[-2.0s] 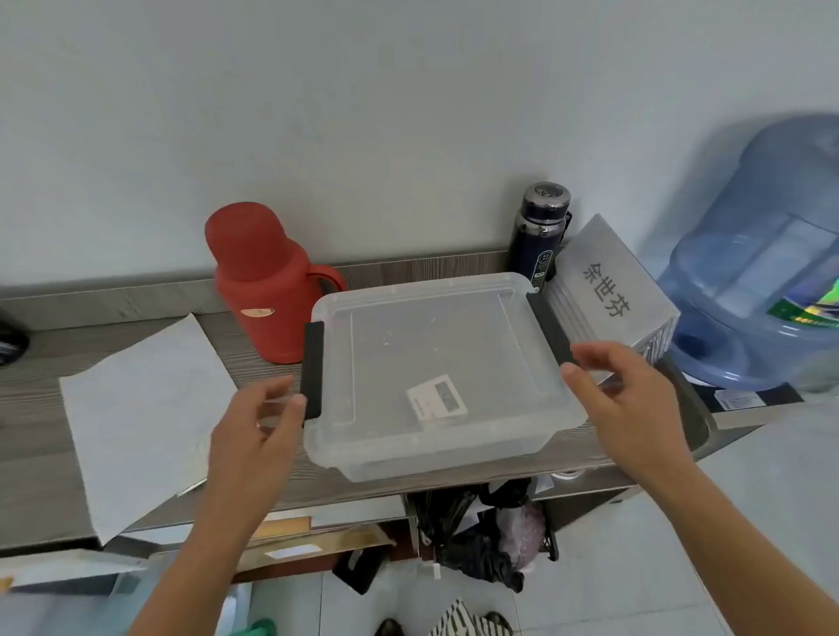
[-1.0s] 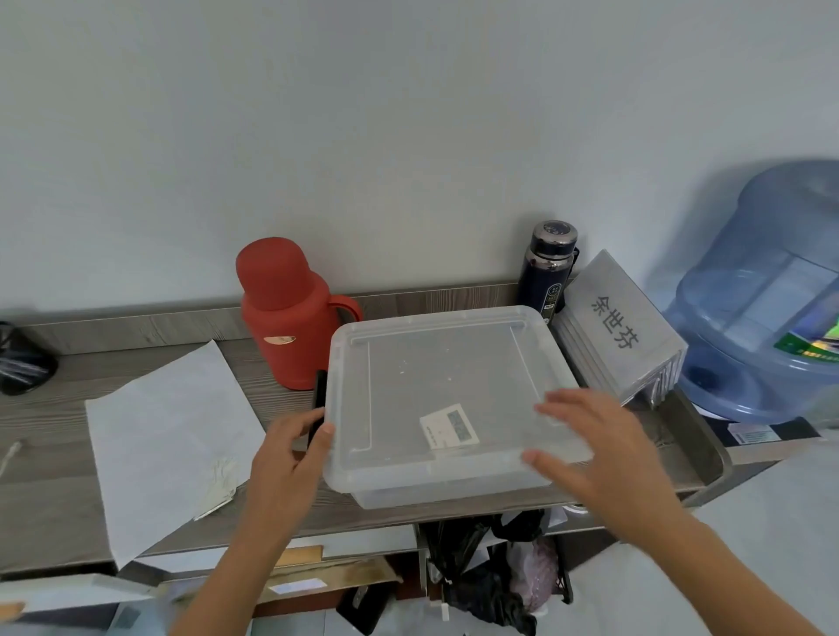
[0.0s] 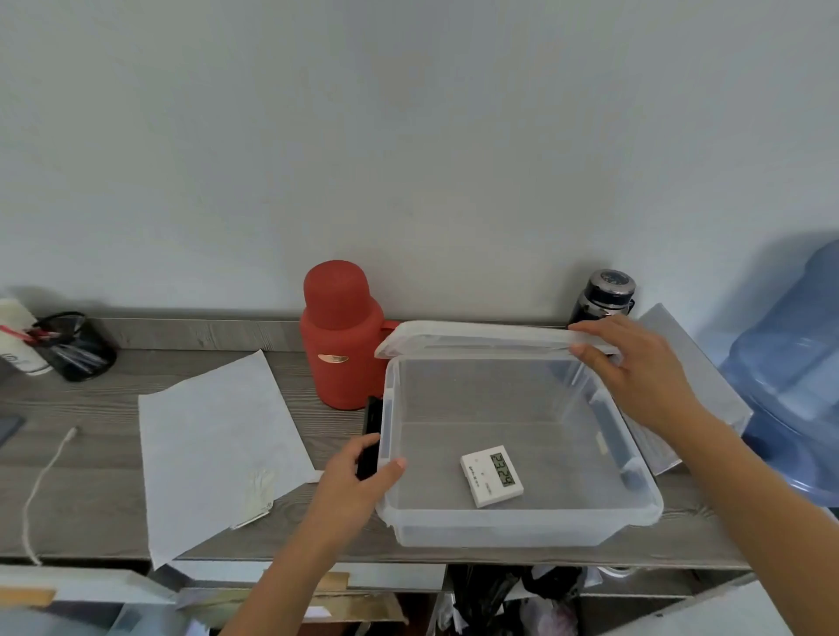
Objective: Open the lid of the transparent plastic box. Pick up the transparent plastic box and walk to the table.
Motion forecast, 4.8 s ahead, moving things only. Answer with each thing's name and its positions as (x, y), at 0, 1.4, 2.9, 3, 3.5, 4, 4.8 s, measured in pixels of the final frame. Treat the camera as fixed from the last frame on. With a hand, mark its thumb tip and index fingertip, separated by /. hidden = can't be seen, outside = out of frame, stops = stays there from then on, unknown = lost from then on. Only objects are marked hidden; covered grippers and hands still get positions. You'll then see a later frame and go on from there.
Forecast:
transparent plastic box with black latches: (509, 450) (494, 476) hidden hidden hidden hidden hidden
transparent plastic lid: (492, 340) (473, 344) hidden hidden hidden hidden hidden
small white digital thermometer: (492, 476) (483, 494) hidden hidden hidden hidden hidden
left hand: (403, 459)/(392, 435) (385, 482)/(382, 453) unknown
right hand: (574, 343)/(570, 330) (597, 455)/(589, 448) unknown

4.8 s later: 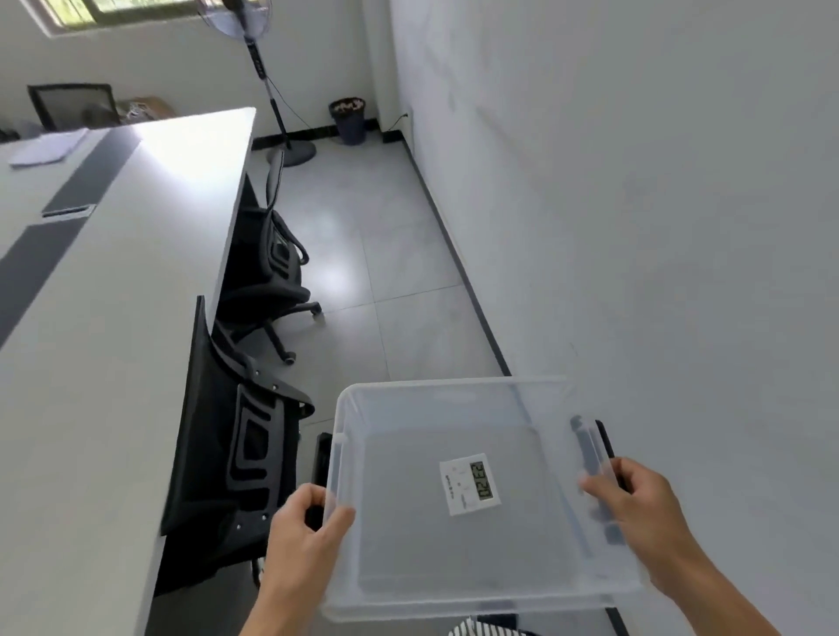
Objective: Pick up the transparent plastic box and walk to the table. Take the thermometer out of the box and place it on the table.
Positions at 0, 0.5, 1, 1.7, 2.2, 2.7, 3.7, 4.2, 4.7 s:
transparent plastic box with black latches: (472, 496) (398, 289) (396, 180) (346, 108) (318, 76) (273, 65) (173, 89) (183, 111) (188, 114)
small white digital thermometer: (469, 484) (391, 253) (388, 145) (339, 76) (310, 47) (263, 34) (150, 60) (157, 86) (163, 92)
left hand: (354, 504)/(339, 516) (320, 278)/(314, 285) (339, 158)/(333, 161) (302, 100)/(299, 103) (280, 66)/(277, 62) (247, 57)/(246, 65) (173, 67)/(183, 73) (199, 88)/(205, 82) (206, 96)/(212, 91)
right hand: (580, 481)/(600, 500) (455, 256)/(466, 263) (436, 155)/(445, 161) (367, 79)/(373, 76) (337, 52)/(342, 53) (281, 34)/(284, 30) (152, 62)/(151, 57) (142, 92)/(140, 89) (149, 90)/(140, 91)

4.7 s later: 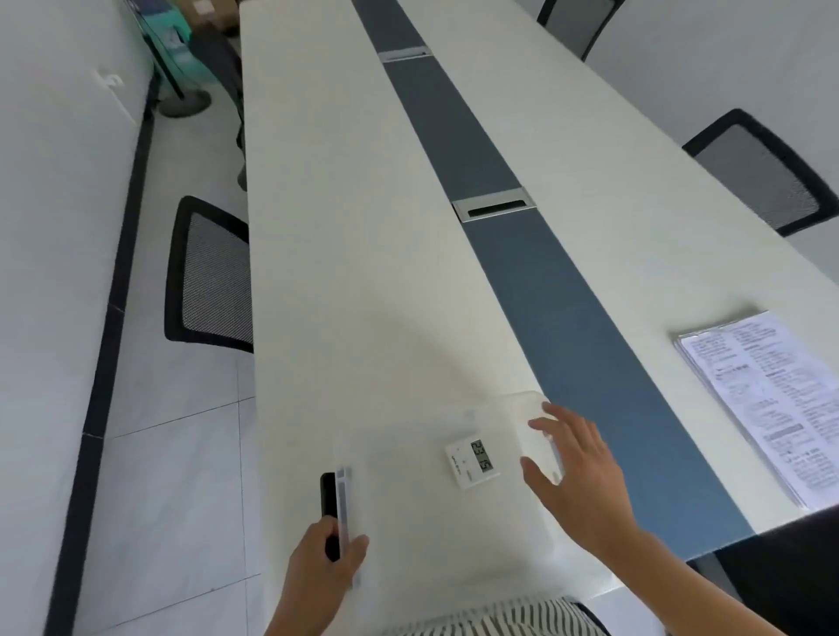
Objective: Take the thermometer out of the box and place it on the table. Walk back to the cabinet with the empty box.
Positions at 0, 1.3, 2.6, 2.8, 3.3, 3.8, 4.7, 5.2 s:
transparent plastic box with black latches: (456, 514) (461, 507) (461, 507) (461, 507) (461, 507) (456, 505) outside outside
small white digital thermometer: (473, 460) (467, 500) (597, 311) (597, 305) (596, 309) (596, 309) hidden hidden
left hand: (366, 535)/(342, 556) (446, 508)/(444, 482) (438, 415)/(428, 413) (437, 415)/(427, 412) (407, 405)/(393, 383) (357, 533)/(332, 482) outside outside
right hand: (523, 458)/(529, 424) (480, 548)/(450, 453) (581, 314)/(613, 306) (580, 310)/(613, 301) (580, 344)/(596, 337) (548, 472)/(551, 460) outside outside

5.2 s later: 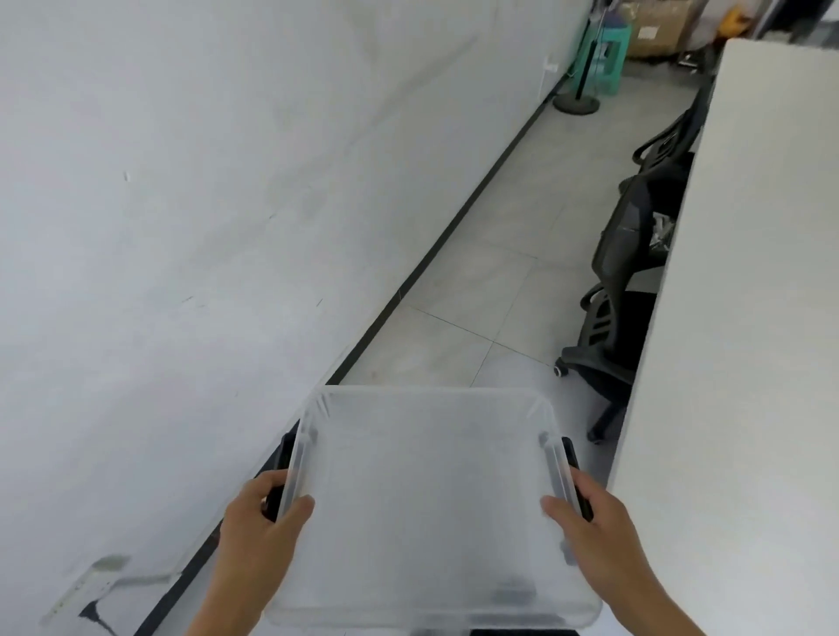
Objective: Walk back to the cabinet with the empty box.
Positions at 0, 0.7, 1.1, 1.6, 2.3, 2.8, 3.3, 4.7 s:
transparent plastic box with black latches: (433, 505) (445, 245) (488, 158) (550, 107) (581, 35) (622, 12) outside outside
left hand: (310, 500)/(310, 482) (373, 225)/(371, 223) (434, 133)/(432, 131) (508, 80)/(506, 80) (547, 17)/(546, 15) outside outside outside
right hand: (542, 497)/(537, 471) (513, 222)/(519, 212) (539, 148)/(542, 150) (593, 98)/(595, 99) (616, 24)/(617, 26) (654, 2)/(654, 3) outside outside

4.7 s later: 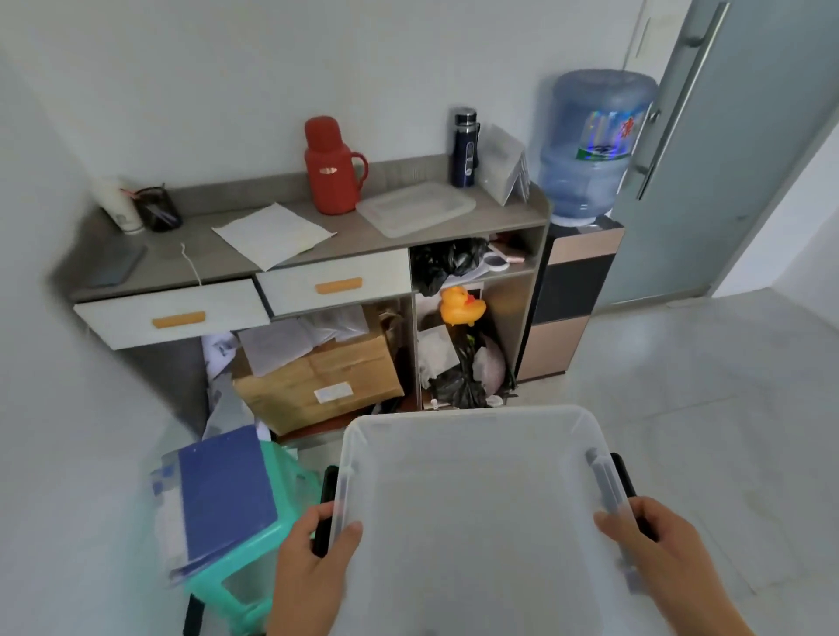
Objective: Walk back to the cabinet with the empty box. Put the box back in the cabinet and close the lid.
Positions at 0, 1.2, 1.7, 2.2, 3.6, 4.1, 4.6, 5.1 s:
transparent plastic box with black latches: (482, 525) (408, 175) (409, 153) (426, 154) (427, 147) stops
transparent plastic lid: (416, 208) (415, 203) (428, 150) (430, 89) (427, 181) (426, 187) (426, 186) (429, 180)
left hand: (360, 526)/(354, 511) (353, 218)/(353, 206) (349, 190)/(353, 183) (371, 172)/(373, 178) (372, 174)/(368, 175) (370, 177)/(363, 176) (372, 178)/(369, 176) (380, 174)/(372, 169)
right hand: (593, 524)/(607, 538) (445, 191)/(458, 185) (449, 135)/(453, 139) (460, 93)/(460, 87) (462, 156)/(461, 149) (462, 155)/(473, 157) (461, 162)/(464, 152) (464, 156)/(466, 145)

